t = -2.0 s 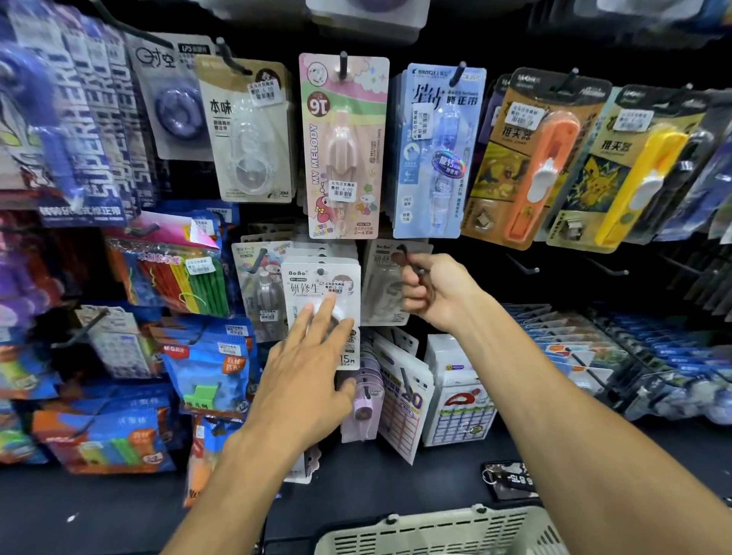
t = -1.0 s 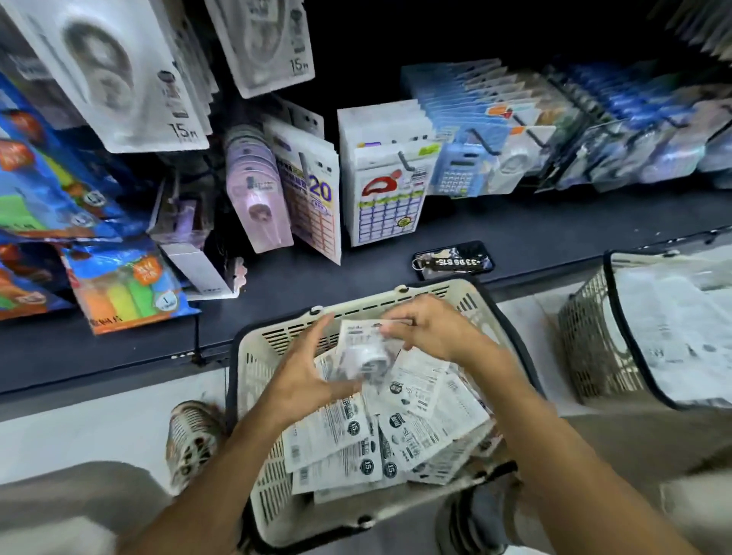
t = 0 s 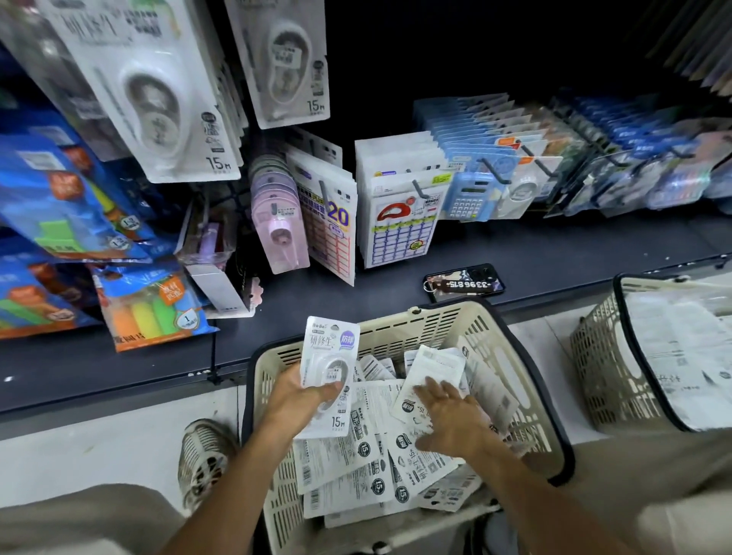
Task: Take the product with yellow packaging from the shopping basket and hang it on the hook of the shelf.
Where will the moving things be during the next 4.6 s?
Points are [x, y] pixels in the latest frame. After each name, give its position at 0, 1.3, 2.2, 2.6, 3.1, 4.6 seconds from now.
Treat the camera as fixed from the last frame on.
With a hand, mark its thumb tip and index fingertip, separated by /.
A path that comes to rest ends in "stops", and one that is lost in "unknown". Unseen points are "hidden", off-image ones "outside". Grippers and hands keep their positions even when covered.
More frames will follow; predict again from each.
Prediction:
white correction tape pack: [429, 383] [339, 391] hidden hidden hidden hidden
white correction tape pack: hidden [413, 438] [340, 405] [321, 403] [321, 401] [287, 365]
yellow correction tape pack: hidden hidden hidden hidden [386, 408] [314, 397]
left hand: [343, 385]/[334, 367] [356, 390]/[345, 368] [354, 375]/[344, 366] [337, 388]/[309, 361] [346, 389]/[333, 373] [333, 386]/[313, 368]
right hand: [421, 441]/[418, 386] [454, 447]/[411, 409] [366, 372]/[363, 380] [383, 442]/[354, 417] [386, 350]/[378, 351] [360, 452]/[352, 448]

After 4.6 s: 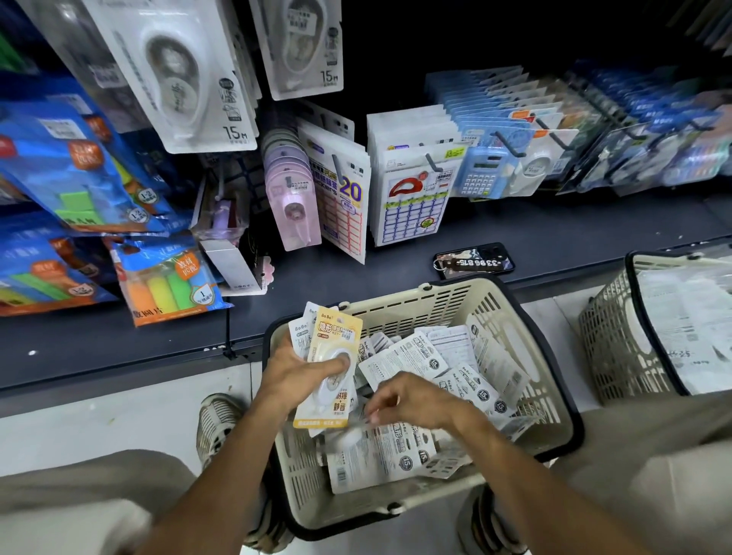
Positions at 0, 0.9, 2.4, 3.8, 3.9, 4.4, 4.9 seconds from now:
white correction tape pack: hidden hidden hidden hidden hidden [279, 139] [270, 67]
white correction tape pack: [302, 338] [267, 175] outside [285, 86] [293, 93] [341, 38] [469, 23]
yellow correction tape pack: [329, 368] [312, 193] outside outside [464, 8] outside outside
yellow correction tape pack: [352, 435] [406, 183] outside outside outside hidden hidden
left hand: [347, 358]/[328, 341] [375, 191]/[353, 160] [340, 3]/outside [302, 17]/[273, 14] [303, 25]/[280, 21] [347, 14]/[297, 9] [284, 22]/outside
right hand: [374, 421]/[366, 417] [409, 198]/[430, 114] outside outside outside [367, 48]/[371, 54] [484, 30]/[486, 31]

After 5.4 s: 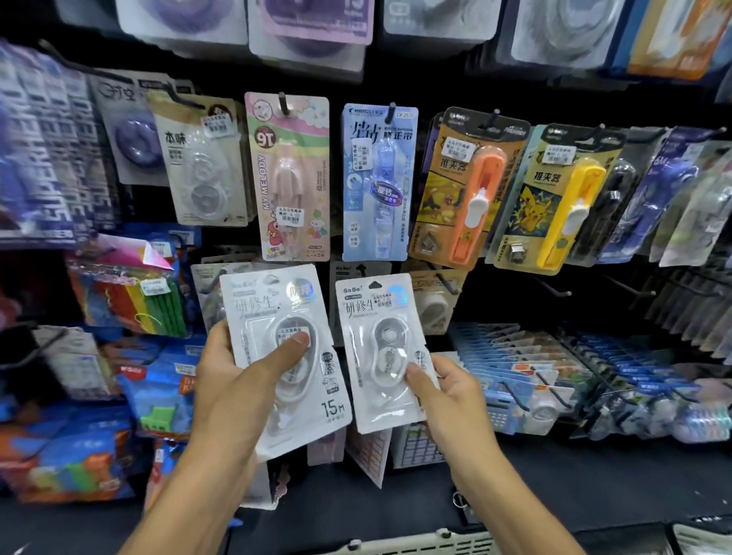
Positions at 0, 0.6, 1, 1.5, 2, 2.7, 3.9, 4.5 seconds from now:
white correction tape pack: hidden hidden [359, 345] [360, 315] hidden hidden hidden hidden
white correction tape pack: [286, 358] [293, 362] [293, 368] [293, 358] [374, 349] [363, 320] [357, 351] [357, 351]
white correction tape pack: [385, 351] [357, 308] hidden hidden hidden hidden hidden hidden
left hand: [301, 339]/[270, 310] [311, 345]/[273, 320] [277, 350]/[283, 323] [270, 339]/[283, 321] [316, 365]/[304, 306] [314, 385]/[308, 317] outside outside
right hand: [407, 366]/[394, 364] [340, 356]/[359, 329] [370, 342]/[391, 319] [365, 337]/[371, 313] [373, 338]/[372, 305] [372, 373]/[345, 328] outside outside

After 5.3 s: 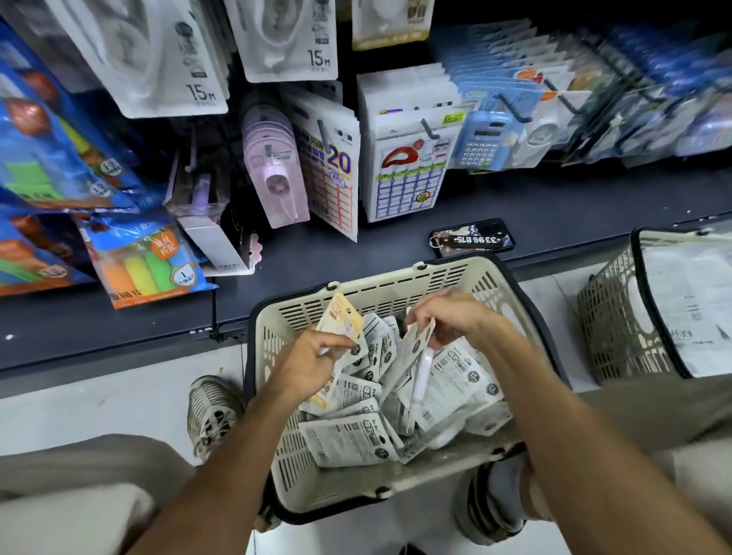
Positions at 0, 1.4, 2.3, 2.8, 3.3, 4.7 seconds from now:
yellow correction tape pack: [333, 349] outside outside outside outside hidden
yellow correction tape pack: [409, 360] outside outside outside hidden hidden
left hand: [345, 346]/[359, 332] outside outside outside outside [345, 428]/[346, 399]
right hand: [422, 327]/[410, 324] outside outside [478, 23]/outside outside [360, 417]/[362, 405]

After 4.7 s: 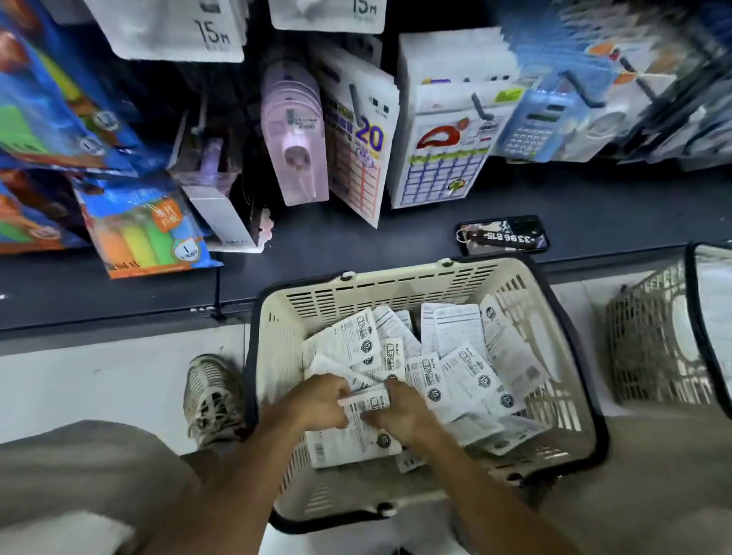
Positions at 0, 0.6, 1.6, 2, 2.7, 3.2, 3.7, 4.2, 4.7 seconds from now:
yellow correction tape pack: [352, 427] [344, 324] [316, 327] [319, 319] [313, 322] [306, 326] [308, 319] [300, 182] hidden
yellow correction tape pack: hidden hidden [330, 356] [336, 331] hidden hidden hidden hidden hidden
yellow correction tape pack: hidden hidden hidden [360, 396] [355, 361] [329, 363] [332, 357] [351, 241] outside
yellow correction tape pack: hidden hidden hidden hidden hidden hidden [370, 324] [425, 213] outside
left hand: [348, 428]/[351, 396] [348, 351]/[327, 321] [346, 356]/[325, 331] [348, 356]/[324, 329] [359, 341]/[350, 340] [344, 347]/[307, 335] [354, 343]/[312, 321] [399, 227]/[371, 202] unknown
right hand: [365, 418]/[368, 404] [392, 357]/[400, 359] [384, 376]/[397, 368] [375, 390]/[367, 378] [377, 318]/[387, 336] [358, 353]/[343, 340] [369, 300]/[367, 321] [427, 230]/[417, 238] outside

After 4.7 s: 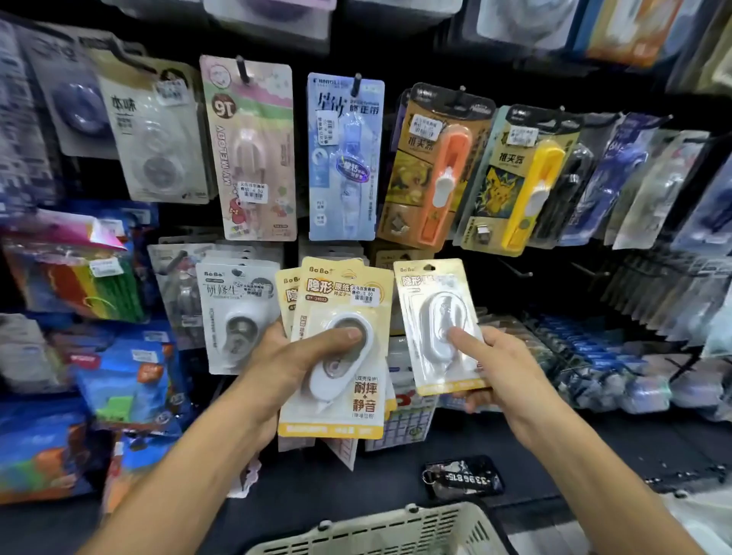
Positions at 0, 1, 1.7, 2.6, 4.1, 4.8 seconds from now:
yellow correction tape pack: [288, 303] [363, 296] [314, 398] [380, 330] hidden hidden
yellow correction tape pack: hidden [426, 327] [425, 282] [425, 282] hidden hidden
yellow correction tape pack: [337, 351] [332, 351] [369, 343] [325, 382] [417, 315] [398, 286]
yellow correction tape pack: [440, 326] [396, 260] hidden hidden hidden hidden
left hand: [360, 346]/[351, 315] [351, 328]/[343, 310] [376, 350]/[352, 311] [350, 327]/[354, 311] [323, 347]/[315, 282] [308, 375]/[306, 310]
right hand: [449, 330]/[443, 343] [438, 331]/[447, 322] [368, 358]/[381, 344] [396, 342]/[400, 330] [419, 335]/[420, 294] [390, 335]/[382, 294]

